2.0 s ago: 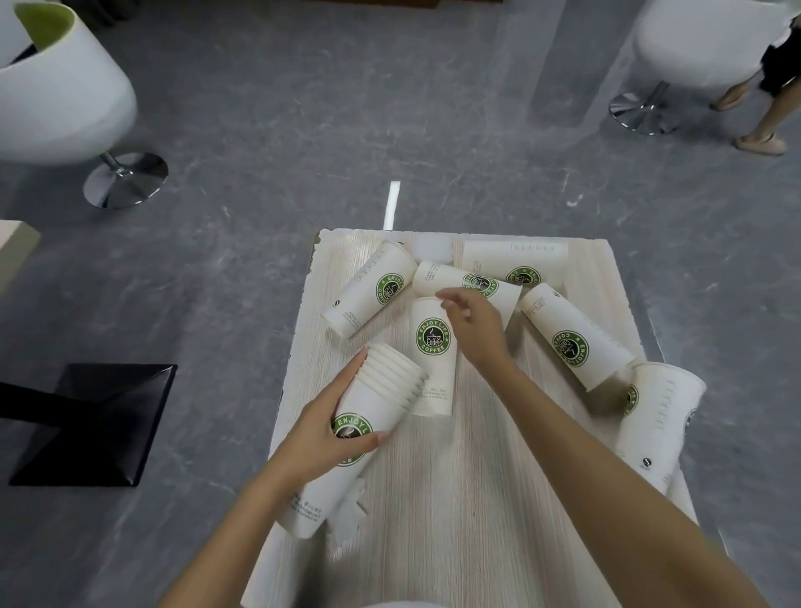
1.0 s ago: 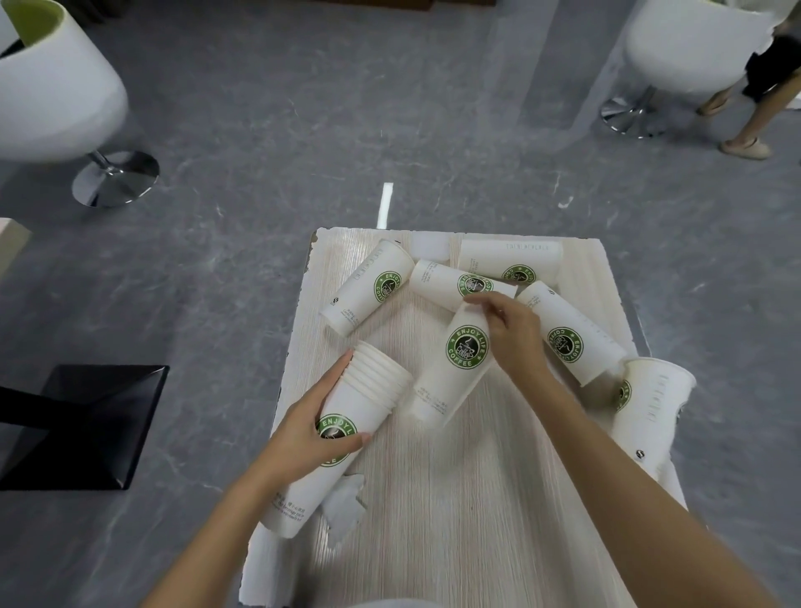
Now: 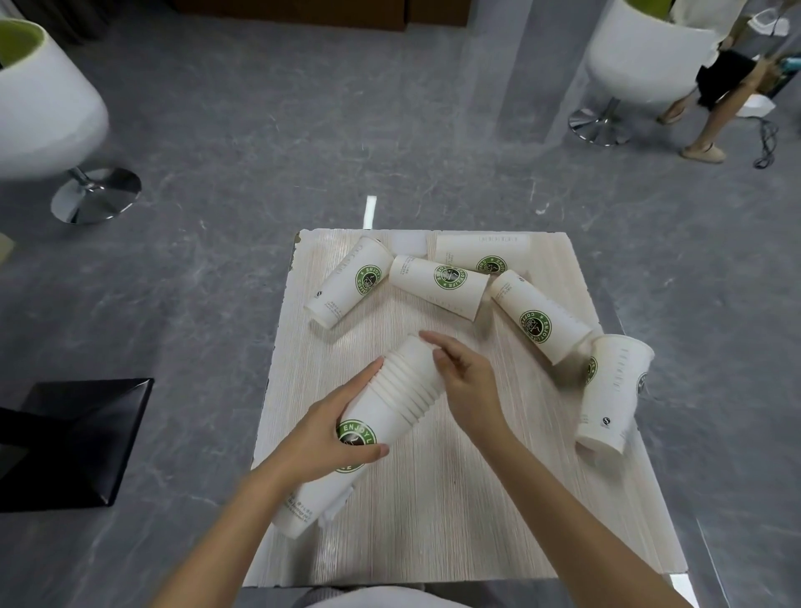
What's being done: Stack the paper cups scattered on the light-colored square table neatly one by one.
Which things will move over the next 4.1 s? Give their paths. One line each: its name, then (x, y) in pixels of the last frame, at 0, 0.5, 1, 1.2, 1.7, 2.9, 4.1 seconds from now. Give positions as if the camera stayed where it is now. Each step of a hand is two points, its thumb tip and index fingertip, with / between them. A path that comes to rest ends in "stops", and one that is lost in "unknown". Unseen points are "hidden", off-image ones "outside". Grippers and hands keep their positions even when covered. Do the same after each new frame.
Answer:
stack of white paper cups: (355, 441) (358, 444) (367, 426) (371, 422) (363, 404) (347, 417) (375, 434)
white paper cup with green logo: (439, 285) (439, 285) (439, 285) (439, 285) (440, 285) (469, 328) (427, 362)
left hand: (389, 453)/(385, 359) (394, 451)/(386, 358) (405, 437)/(395, 343) (409, 427)/(398, 338) (392, 406)/(379, 326) (377, 421)/(369, 340) (409, 440)/(400, 354)
right hand: (436, 352)/(421, 335) (419, 369)/(409, 346) (425, 358)/(415, 337) (429, 349)/(422, 332) (483, 297)/(482, 281) (528, 318)/(516, 292) (437, 357)/(427, 339)

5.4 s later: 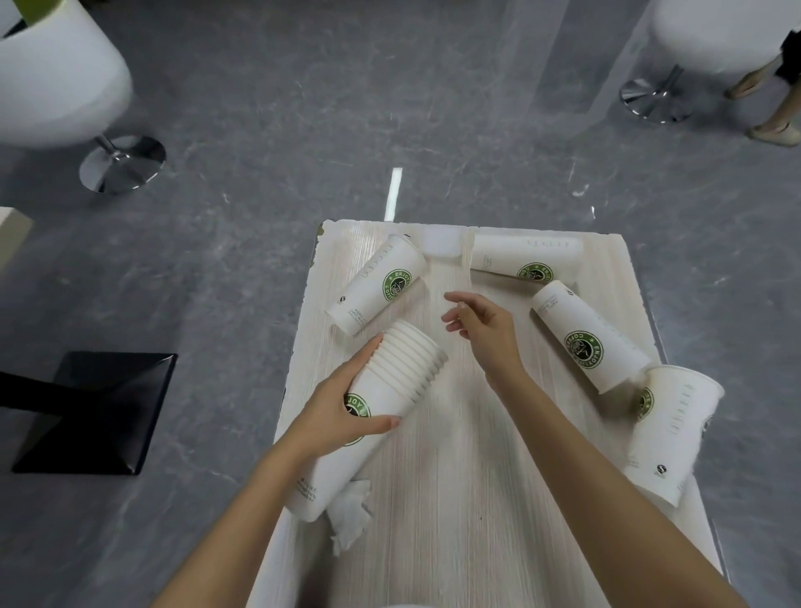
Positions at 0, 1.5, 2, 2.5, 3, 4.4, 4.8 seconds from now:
stack of white paper cups: (365, 420) (345, 402) (367, 417) (385, 419) (397, 420) (424, 359) (419, 364)
white paper cup with green logo: (378, 285) (460, 281) (435, 328) (446, 336) hidden hidden hidden
white paper cup with green logo: (527, 257) (527, 257) (527, 257) (527, 257) (527, 257) (527, 255) (536, 243)
left hand: (399, 421)/(383, 335) (378, 405)/(360, 323) (401, 418)/(387, 332) (417, 424)/(403, 337) (431, 428)/(423, 337) (450, 362)/(438, 290) (444, 368)/(432, 293)
right hand: (464, 308)/(448, 301) (513, 247)/(505, 230) (455, 302)/(441, 289) (453, 332)/(441, 314) (461, 340)/(452, 322) (570, 247)/(571, 229) (587, 241)/(590, 213)

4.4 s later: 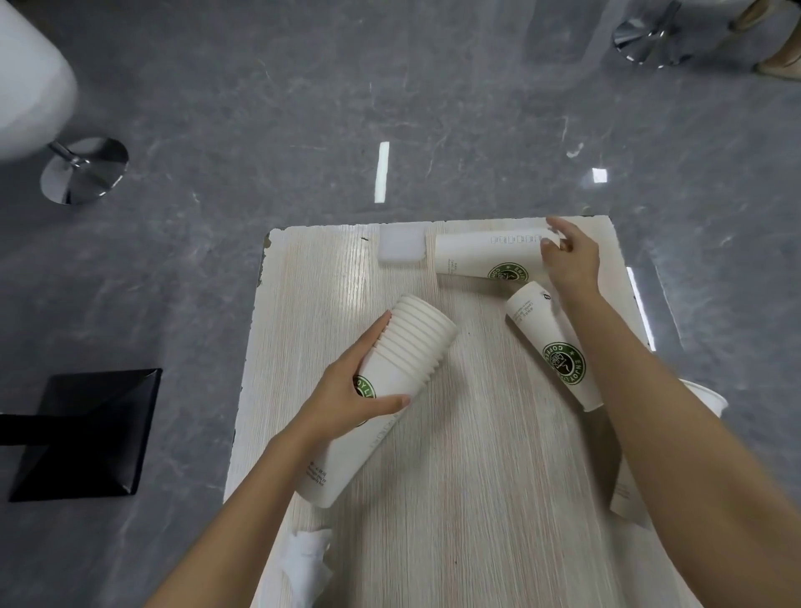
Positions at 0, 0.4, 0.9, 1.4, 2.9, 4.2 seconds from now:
stack of white paper cups: (376, 399) (368, 407) (352, 444) (363, 478) (405, 492) (361, 521)
white paper cup with green logo: (497, 255) (501, 246) (470, 333) (441, 406) hidden hidden
white paper cup with green logo: (557, 341) (557, 341) (557, 341) (557, 341) (569, 349) (481, 406)
left hand: (406, 398)/(388, 314) (398, 408)/(380, 320) (390, 451)/(380, 349) (396, 489)/(389, 382) (448, 503)/(439, 391) (401, 542)/(404, 423)
right hand: (545, 242)/(546, 221) (561, 239)/(563, 206) (521, 289)/(502, 264) (453, 370)/(440, 345) (595, 388)/(619, 357) (532, 388)/(517, 356)

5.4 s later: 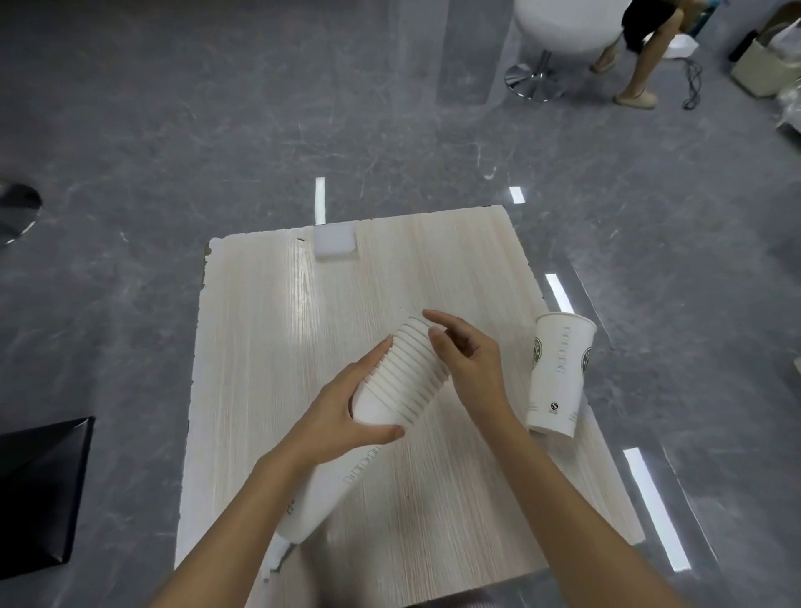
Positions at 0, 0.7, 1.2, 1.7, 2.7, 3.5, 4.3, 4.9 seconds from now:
stack of white paper cups: (365, 426) (410, 423) (403, 419) (357, 436) (368, 435) (334, 367) (245, 256) (239, 256)
dented white paper cup with green logo: (559, 374) (559, 374) (535, 369) (515, 327) (436, 338) hidden hidden hidden
left hand: (404, 431)/(390, 338) (452, 425)/(431, 337) (446, 420)/(423, 332) (393, 439)/(386, 351) (408, 443)/(395, 349) (349, 389)/(306, 298) (263, 299)/(209, 241) (249, 287)/(197, 233)
right hand: (434, 332)/(425, 314) (573, 303)/(564, 290) (557, 311)/(544, 304) (574, 296)/(558, 280) (444, 338)/(433, 319) (317, 356)/(360, 286) (225, 283)/(242, 198) (222, 280)/(244, 206)

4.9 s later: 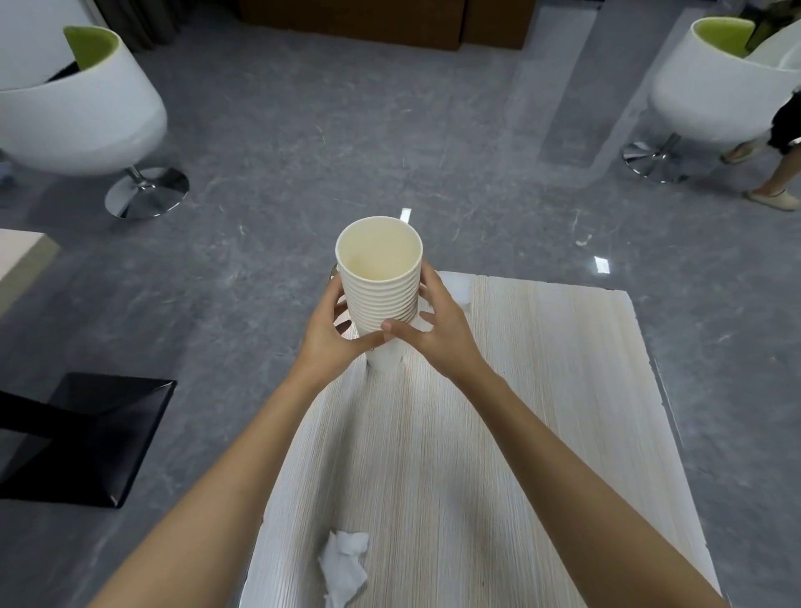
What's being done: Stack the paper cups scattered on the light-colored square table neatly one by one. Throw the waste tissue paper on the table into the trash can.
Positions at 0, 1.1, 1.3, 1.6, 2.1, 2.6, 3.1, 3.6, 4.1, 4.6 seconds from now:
crumpled white tissue: (343, 567) (343, 567) (347, 566) (340, 560) (344, 524) (380, 454) (387, 455) (373, 452) (276, 607) outside
folded white tissue square: (458, 290) (458, 290) (458, 290) (458, 290) (458, 290) (458, 290) (441, 292) (442, 303) (413, 474) outside
left hand: (394, 330)/(360, 268) (375, 551)/(380, 507) (365, 587)/(369, 523) (353, 565)/(357, 556) (348, 505)/(355, 510) (366, 446)/(379, 438) (375, 442)/(379, 412) (363, 454)/(368, 410) (246, 607)/(262, 581) outside
right hand: (378, 319)/(410, 255) (448, 482)/(440, 463) (440, 506)/(433, 487) (436, 517)/(432, 493) (448, 466)/(440, 450) (473, 339)/(464, 328) (434, 305)/(439, 275) (432, 315)/(441, 285) (392, 494)/(403, 446) outside

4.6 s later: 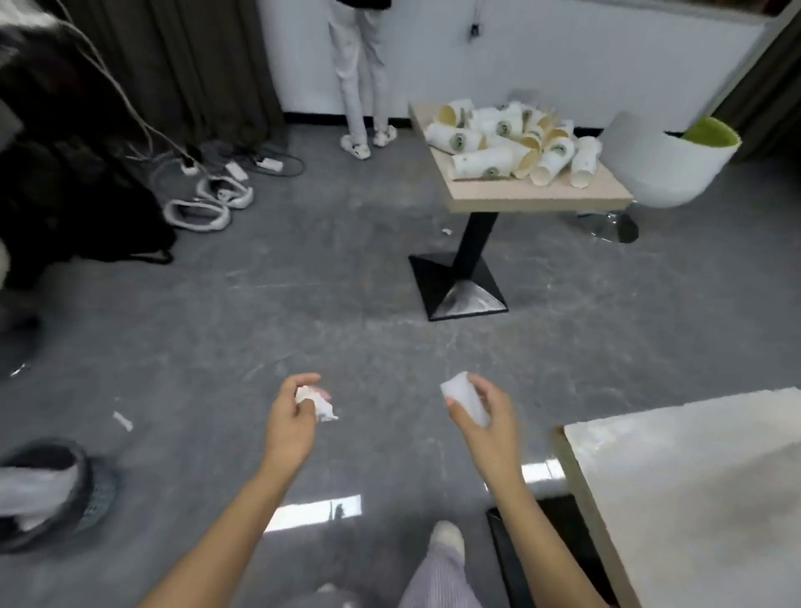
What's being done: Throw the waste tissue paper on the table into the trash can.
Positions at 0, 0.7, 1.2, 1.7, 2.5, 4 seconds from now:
crumpled white tissue: (317, 402) outside outside outside outside hidden
folded white tissue square: (464, 397) (20, 408) outside outside outside hidden
left hand: (308, 404)/(320, 381) outside outside outside outside (218, 136)/(222, 132)
right hand: (448, 401)/(463, 375) outside/(17, 400) outside outside outside (273, 133)/(260, 132)

